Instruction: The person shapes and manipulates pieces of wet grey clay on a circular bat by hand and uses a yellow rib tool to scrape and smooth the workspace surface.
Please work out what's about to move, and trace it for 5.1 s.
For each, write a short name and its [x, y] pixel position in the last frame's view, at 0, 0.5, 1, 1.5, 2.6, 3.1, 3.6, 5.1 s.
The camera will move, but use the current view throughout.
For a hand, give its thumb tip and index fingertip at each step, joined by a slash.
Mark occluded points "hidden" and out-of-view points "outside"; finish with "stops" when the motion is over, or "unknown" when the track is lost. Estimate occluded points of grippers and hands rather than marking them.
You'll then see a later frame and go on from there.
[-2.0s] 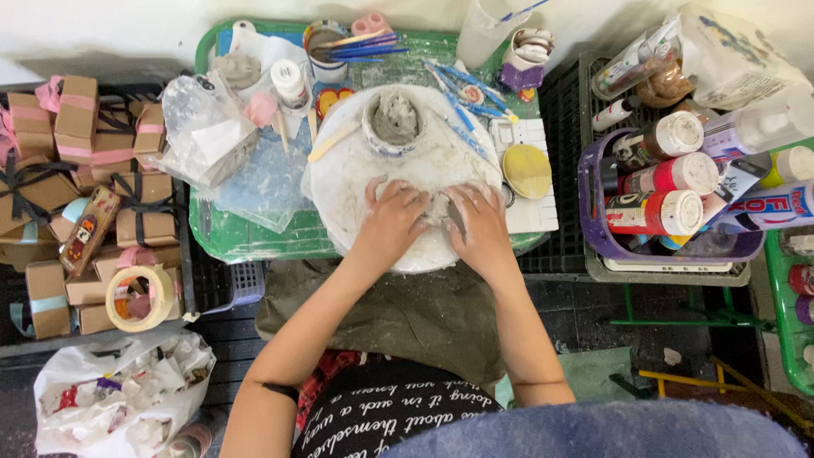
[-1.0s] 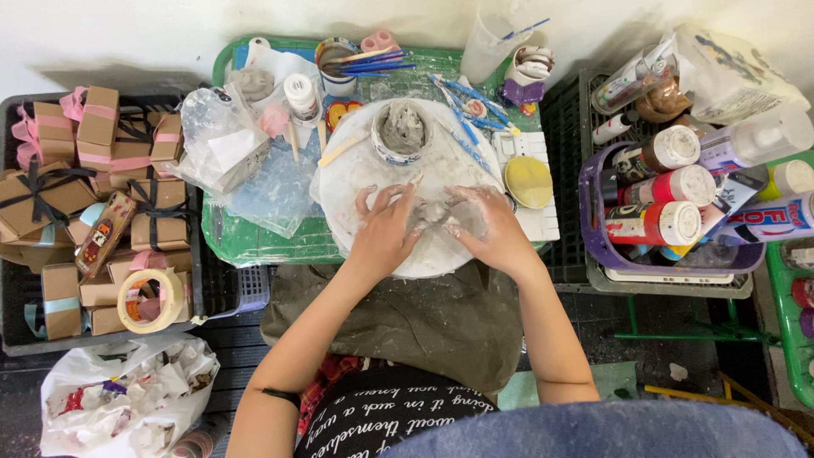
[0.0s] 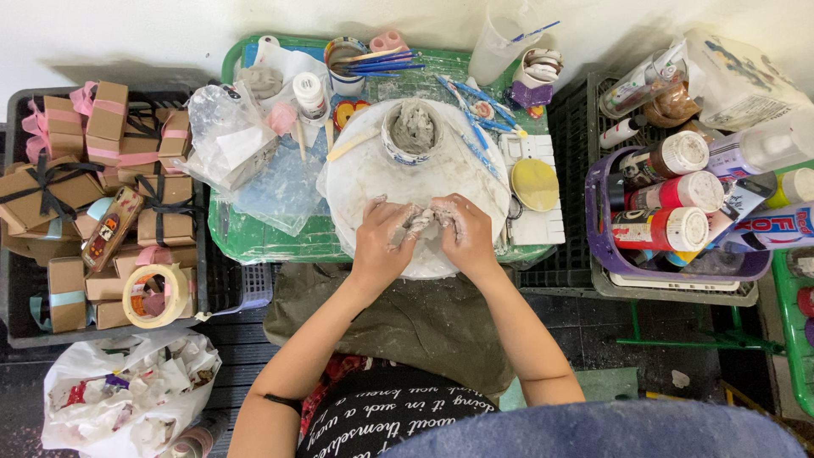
lump of wet grey clay: [422, 221] [377, 216] [386, 207] [357, 207] [409, 209] [407, 212] [421, 213] [378, 196]
left hand: [415, 231]/[415, 207] [390, 219]/[385, 198] [391, 218]/[379, 192] [367, 211]/[356, 188] [398, 217]/[393, 207] [395, 218]/[392, 203] [415, 224]/[407, 210] [387, 198]/[387, 181]
right hand: [448, 220]/[435, 203] [445, 218]/[446, 177] [446, 209]/[436, 186] [424, 216]/[415, 188] [441, 212]/[429, 189] [445, 223]/[437, 200] [448, 216]/[441, 199] [436, 206]/[438, 176]

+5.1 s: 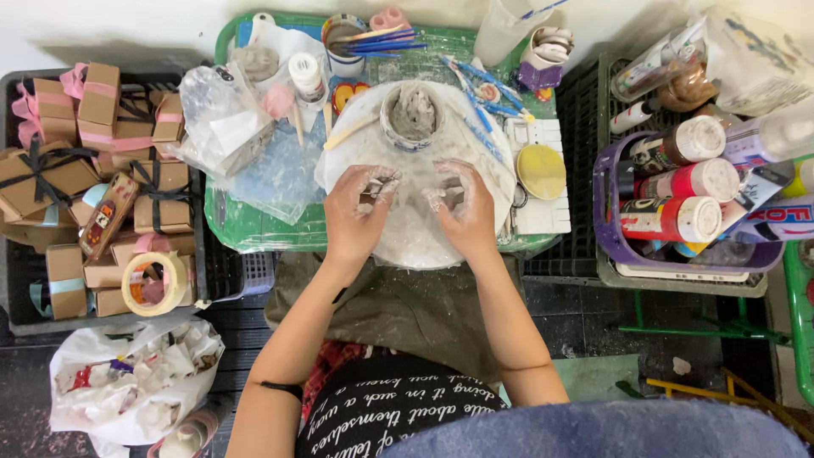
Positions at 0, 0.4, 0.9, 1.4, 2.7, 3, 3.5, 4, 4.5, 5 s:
lump of wet grey clay: [378, 191] [388, 203] [386, 199] [418, 202] [420, 197] [430, 204] [434, 208] [419, 197] [425, 200] [425, 211]
left hand: [388, 193]/[388, 175] [391, 209]/[390, 184] [385, 207]/[380, 185] [412, 220]/[409, 187] [408, 210]/[403, 190] [416, 218]/[413, 190] [427, 227]/[423, 203] [401, 217]/[396, 186] [422, 225]/[406, 192] [424, 224]/[418, 198]
right hand: [439, 201]/[440, 170] [462, 205]/[463, 189] [445, 206]/[441, 180] [431, 210]/[432, 187] [426, 218]/[431, 182] [433, 211]/[432, 192] [442, 203]/[440, 183] [442, 206]/[440, 183] [438, 213]/[430, 180] [445, 211]/[437, 197]

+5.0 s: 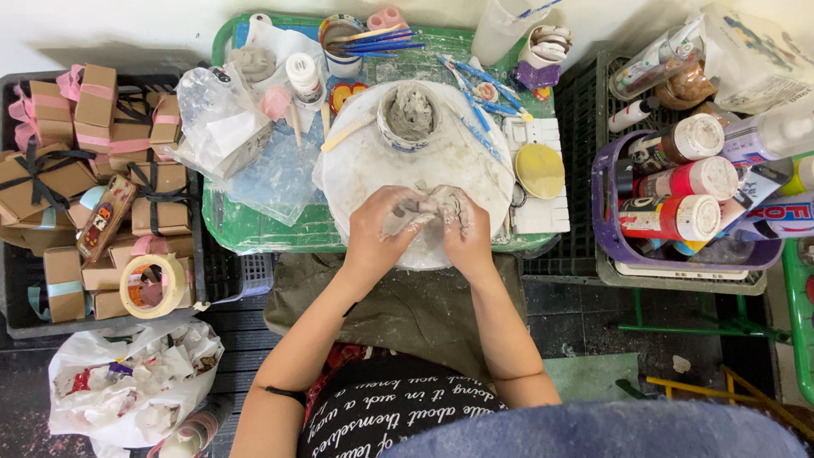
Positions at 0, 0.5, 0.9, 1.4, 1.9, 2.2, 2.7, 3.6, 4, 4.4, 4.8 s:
left hand: [425, 221]/[418, 194] [411, 214]/[416, 193] [414, 213]/[417, 192] [407, 221]/[418, 197] [407, 220]/[409, 196] [411, 223]/[410, 198] [414, 226]/[416, 200] [402, 224]/[401, 188] [410, 224]/[412, 187] [412, 240]/[414, 193] [408, 238]/[411, 192]
right hand: [446, 207]/[438, 194] [442, 210]/[433, 191] [443, 207]/[438, 196] [432, 221]/[437, 202] [425, 221]/[430, 197] [432, 213]/[428, 190] [438, 195]/[433, 191] [441, 206]/[455, 192] [452, 199]/[468, 176] [450, 216]/[465, 216] [451, 224]/[465, 191]

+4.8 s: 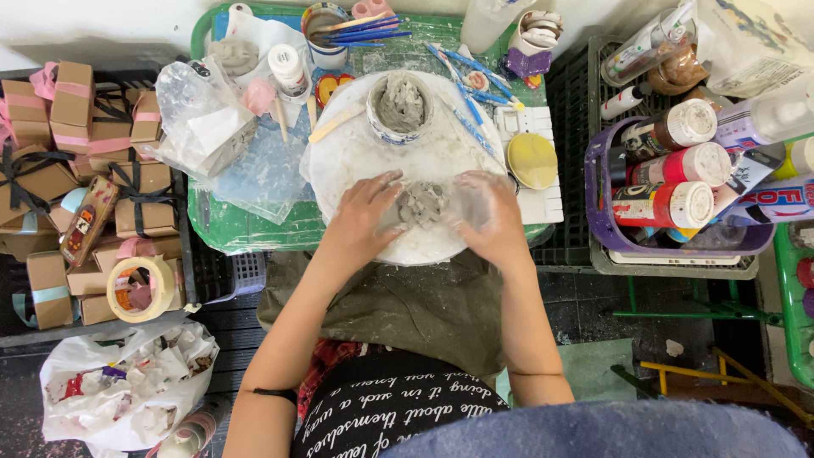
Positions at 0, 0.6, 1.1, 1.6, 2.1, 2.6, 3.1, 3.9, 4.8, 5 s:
lump of wet grey clay: [422, 204] [438, 207] [497, 182] [467, 197] [469, 193] [469, 185] [474, 200] [485, 180] [462, 183] [474, 190]
left hand: [400, 232]/[401, 186] [412, 228]/[418, 196] [395, 221]/[387, 180] [394, 220]/[381, 180] stops
right hand: [443, 217]/[456, 183] [439, 218]/[442, 190] [487, 187]/[505, 148] [503, 158]/[481, 201] [487, 183]/[461, 180] [504, 166]/[468, 157] [513, 166]/[477, 206] [525, 161]/[474, 145] [479, 174]/[468, 157] [485, 182]/[474, 151]

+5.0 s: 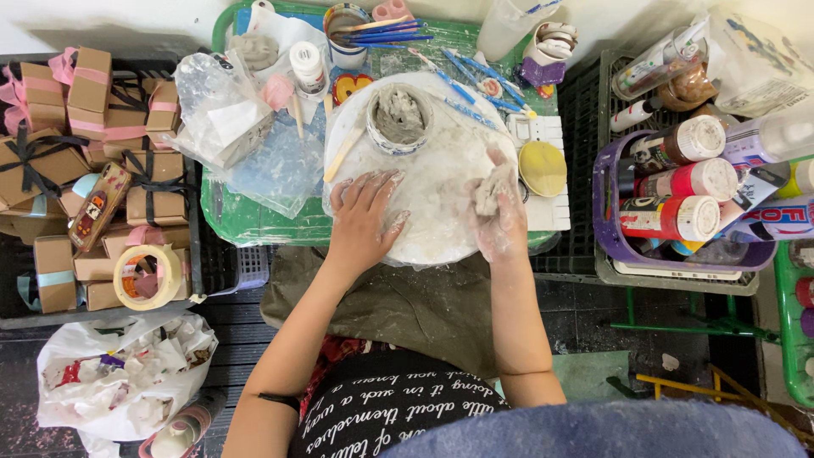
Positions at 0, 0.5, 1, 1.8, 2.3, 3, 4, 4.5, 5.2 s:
lump of wet grey clay: [491, 191] [480, 193] [484, 207] [472, 209] [440, 203] [446, 216] [436, 211] [435, 208] [442, 210]
left hand: [404, 217]/[396, 177] [406, 219]/[397, 177] [405, 220]/[396, 177] [405, 219]/[395, 177] [421, 236]/[410, 189] [435, 227]/[434, 202] [414, 215]/[414, 194] [428, 232]/[415, 195] [431, 219]/[424, 195]
right hand: [503, 183]/[492, 153] [508, 170]/[490, 146] [531, 166]/[495, 200] [458, 200]/[461, 206] [444, 220]/[448, 178] [461, 208]/[454, 197] [456, 221]/[449, 182] [441, 217]/[441, 192] [454, 214]/[454, 192]

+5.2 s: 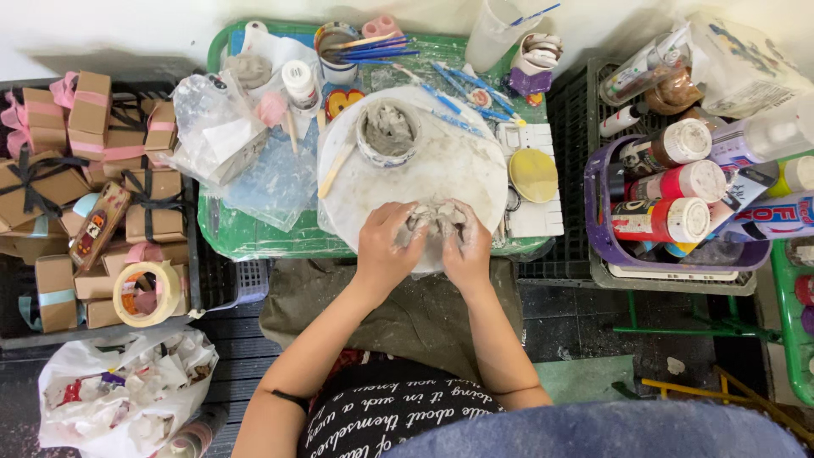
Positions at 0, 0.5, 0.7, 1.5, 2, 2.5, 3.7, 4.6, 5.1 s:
lump of wet grey clay: [434, 218] [438, 225] [437, 222] [431, 212] [430, 216] [427, 211] [481, 217] [467, 185] [460, 204]
left hand: [423, 227]/[415, 203] [427, 236]/[421, 209] [423, 234]/[421, 209] [413, 222]/[414, 197] [417, 230]/[421, 197] [419, 225]/[416, 199] [417, 239]/[422, 207] [414, 217]/[411, 177] [393, 205]/[390, 166]
right hand: [446, 221]/[445, 200] [461, 216]/[453, 203] [459, 219]/[451, 203] [456, 227]/[455, 191] [437, 231]/[436, 197] [434, 230]/[435, 196] [529, 174]/[498, 211] [492, 173]/[461, 154] [508, 163]/[466, 203]

